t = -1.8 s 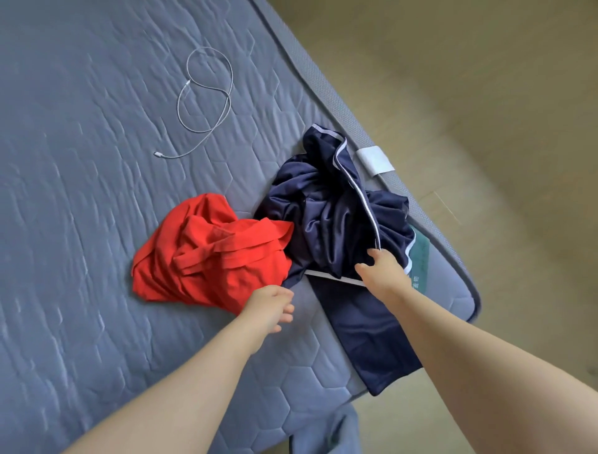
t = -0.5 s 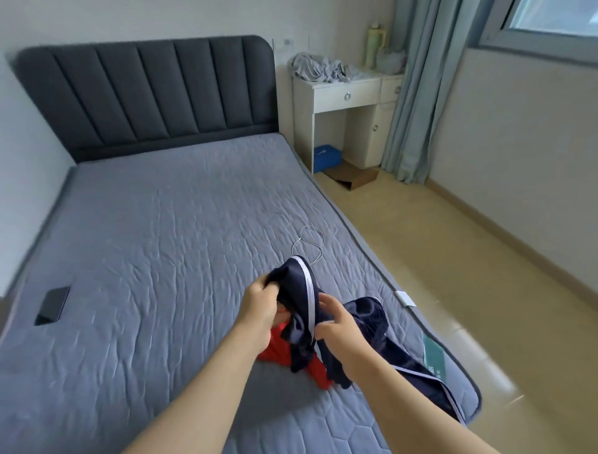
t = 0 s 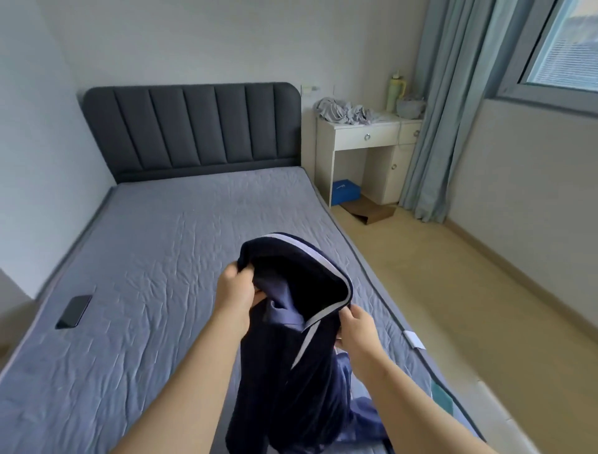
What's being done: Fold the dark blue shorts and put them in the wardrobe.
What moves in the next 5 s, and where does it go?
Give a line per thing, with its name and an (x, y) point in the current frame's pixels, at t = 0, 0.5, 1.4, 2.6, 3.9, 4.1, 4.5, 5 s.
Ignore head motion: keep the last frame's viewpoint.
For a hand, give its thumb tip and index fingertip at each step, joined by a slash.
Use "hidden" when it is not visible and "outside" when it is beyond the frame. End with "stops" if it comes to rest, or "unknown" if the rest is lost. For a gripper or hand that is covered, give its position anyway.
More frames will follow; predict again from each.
dark blue shorts with white stripes: (294, 360) (327, 367) (321, 357) (282, 351) (218, 97) (203, 70) (188, 109) (234, 167)
left hand: (251, 265)/(259, 261) (294, 302)/(297, 300) (298, 299)/(298, 302) (275, 265)/(265, 261) outside outside outside (171, 44)/(166, 23)
right hand: (339, 313)/(333, 317) (326, 271)/(324, 268) (325, 278)/(321, 289) (315, 330)/(317, 332) outside outside outside (256, 42)/(264, 37)

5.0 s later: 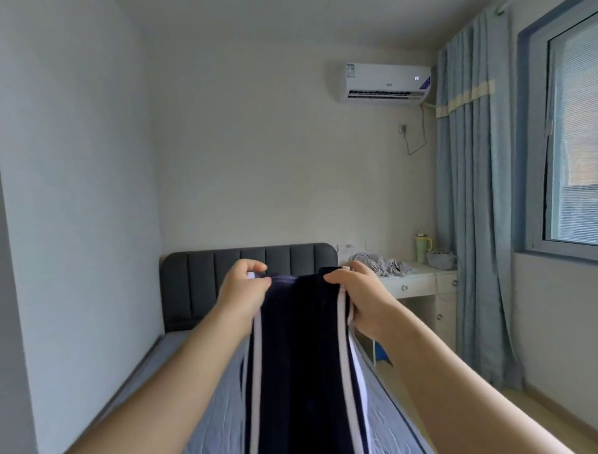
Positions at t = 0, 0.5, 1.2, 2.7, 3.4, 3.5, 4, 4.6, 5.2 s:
dark blue shorts with white stripes: (302, 370) (310, 374) (257, 357) (162, 396) outside outside outside outside outside
left hand: (265, 278)/(265, 268) (319, 291)/(282, 246) (229, 256)/(229, 245) (103, 339)/(101, 331) outside outside outside outside outside
right hand: (322, 278)/(326, 274) (328, 251)/(299, 267) (259, 241)/(268, 242) (193, 336)/(200, 330) outside outside outside outside outside

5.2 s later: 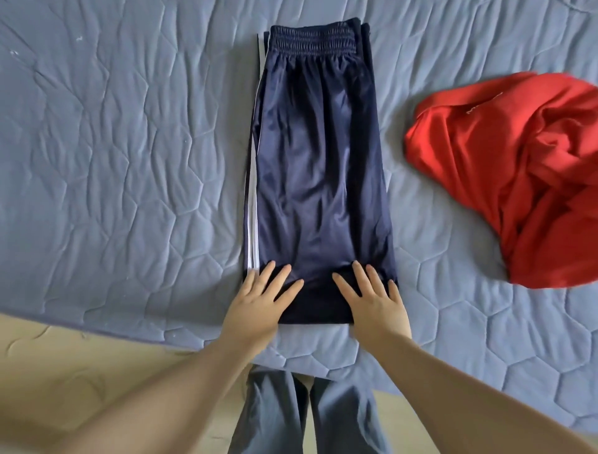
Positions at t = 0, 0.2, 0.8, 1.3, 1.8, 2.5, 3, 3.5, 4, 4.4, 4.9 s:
dark blue shorts with white stripes: (320, 183) (321, 188) (319, 309) (315, 269) (322, 220) (310, 252) (200, 270) hidden hidden hidden hidden
left hand: (254, 328)/(290, 293) (267, 307)/(299, 283) (251, 435)/(252, 453) (257, 223)/(261, 238) (288, 228)/(268, 160) (283, 249)/(265, 210) (118, 259)/(104, 214) unknown
right hand: (354, 311)/(336, 265) (359, 308)/(339, 275) (374, 446)/(348, 426) (400, 227)/(369, 214) (354, 218)/(388, 180) (332, 256)/(358, 228) (245, 225)/(268, 176) unknown

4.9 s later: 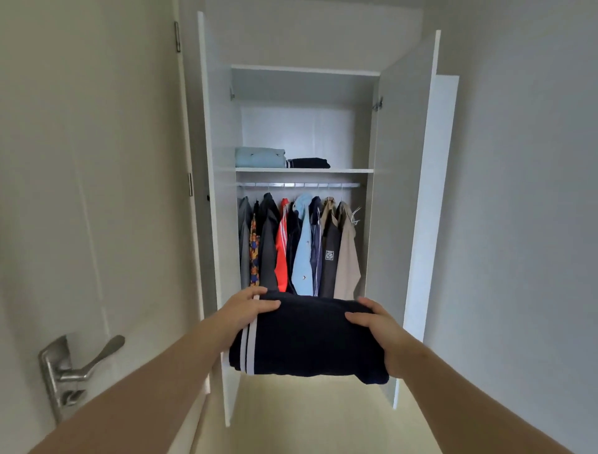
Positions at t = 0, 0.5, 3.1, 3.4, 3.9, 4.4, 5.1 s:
dark blue shorts with white stripes: (310, 337) (298, 242) (304, 158) (305, 158) (305, 158) (304, 161) (294, 157)
left hand: (279, 301)/(270, 290) (282, 229)/(280, 228) (291, 152)/(290, 155) (294, 159)/(295, 158) (298, 151)/(297, 149) (295, 157)/(292, 158) (310, 155)/(312, 159)
right hand: (345, 317)/(350, 299) (321, 237)/(326, 227) (313, 158)/(312, 157) (316, 157)/(315, 158) (310, 150)/(309, 148) (307, 158)/(307, 159) (319, 163)/(320, 162)

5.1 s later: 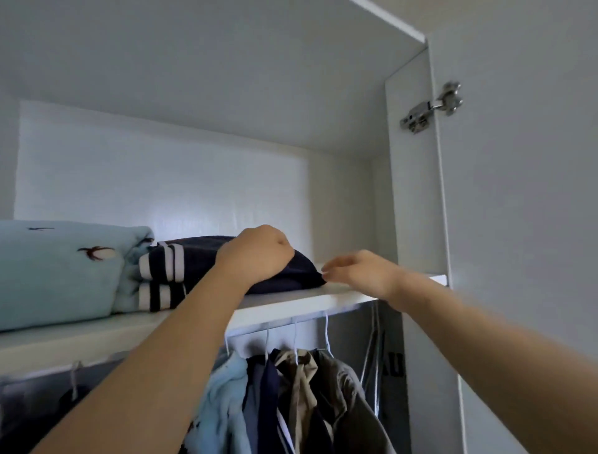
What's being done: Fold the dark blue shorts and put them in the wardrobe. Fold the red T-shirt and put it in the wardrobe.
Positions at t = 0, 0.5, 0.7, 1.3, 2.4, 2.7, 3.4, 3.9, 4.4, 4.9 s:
left hand: (283, 245)/(289, 261) outside unknown
right hand: (321, 275)/(315, 269) outside unknown

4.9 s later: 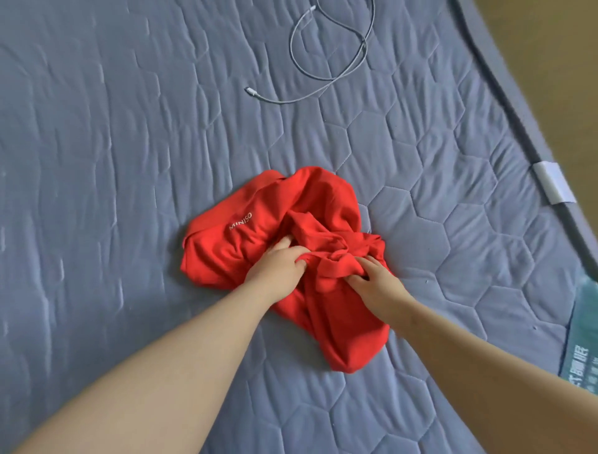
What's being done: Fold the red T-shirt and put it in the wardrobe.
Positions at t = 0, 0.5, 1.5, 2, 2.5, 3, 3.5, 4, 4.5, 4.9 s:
red collared T-shirt: (297, 257) (282, 328) (214, 376) (226, 364) (212, 369) (230, 367) (119, 418) hidden hidden hidden
left hand: (305, 258)/(313, 245) (150, 419)/(151, 410) (87, 367)/(86, 367) (144, 321)/(112, 301) (68, 319)/(70, 305) (102, 330)/(114, 307) outside unknown
right hand: (343, 272)/(337, 253) outside/(248, 433) (135, 414)/(123, 398) (198, 275)/(222, 236) (179, 332)/(204, 311) (199, 277)/(205, 263) (137, 262)/(110, 259) unknown

